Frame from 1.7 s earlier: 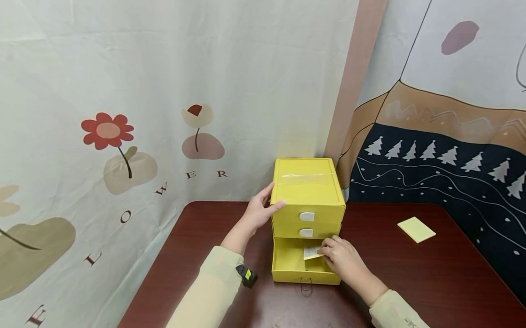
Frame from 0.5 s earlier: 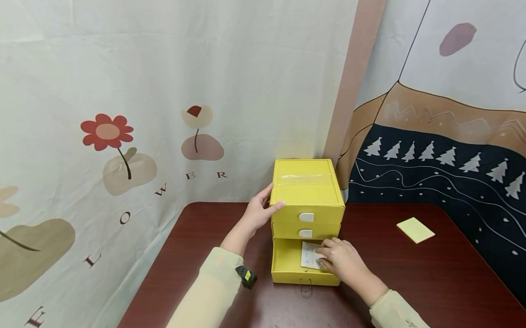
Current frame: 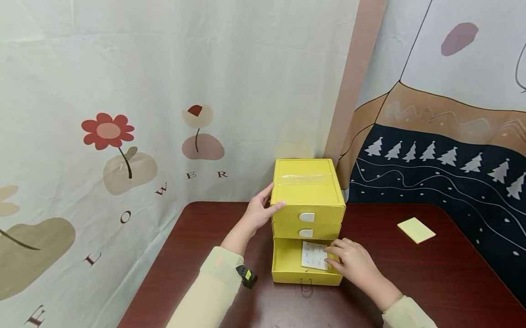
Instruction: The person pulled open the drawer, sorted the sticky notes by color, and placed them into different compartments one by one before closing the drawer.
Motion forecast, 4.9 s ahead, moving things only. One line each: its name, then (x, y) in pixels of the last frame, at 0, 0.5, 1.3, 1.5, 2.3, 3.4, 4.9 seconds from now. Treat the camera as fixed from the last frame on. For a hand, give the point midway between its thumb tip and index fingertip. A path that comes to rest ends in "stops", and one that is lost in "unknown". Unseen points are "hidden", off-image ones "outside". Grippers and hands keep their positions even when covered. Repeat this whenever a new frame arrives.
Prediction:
yellow sticky note pad: (417, 230) (417, 230) (417, 230) (417, 230) (416, 228) (407, 237) (404, 238)
right hand: (319, 258) (340, 253) (381, 229) (388, 227) (401, 237) (404, 244) (412, 236)

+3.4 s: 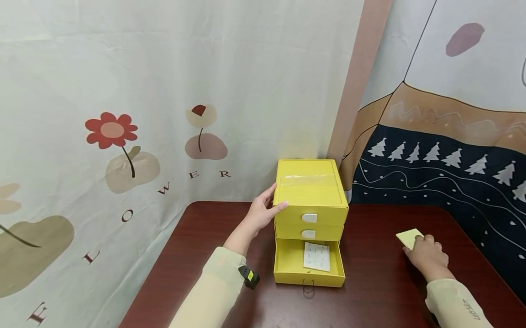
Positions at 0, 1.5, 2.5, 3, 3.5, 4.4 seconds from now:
yellow sticky note pad: (411, 239) (408, 239) (399, 241) (395, 239) (385, 241) (364, 246)
right hand: (407, 246) (415, 238) (398, 245) (395, 243) (386, 246) (364, 251)

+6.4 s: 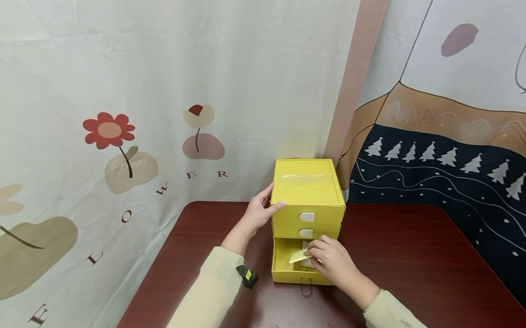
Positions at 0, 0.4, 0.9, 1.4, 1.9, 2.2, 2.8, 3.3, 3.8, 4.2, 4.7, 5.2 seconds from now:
white sticky note pad: (307, 261) (307, 261) (307, 261) (307, 261) (307, 261) (307, 261) (307, 261) (307, 261) (307, 261) (315, 249) (315, 246) (316, 245)
right hand: (300, 258) (294, 257) (295, 262) (295, 264) (291, 265) (291, 263) (295, 266) (312, 274) (313, 274) (312, 266) stops

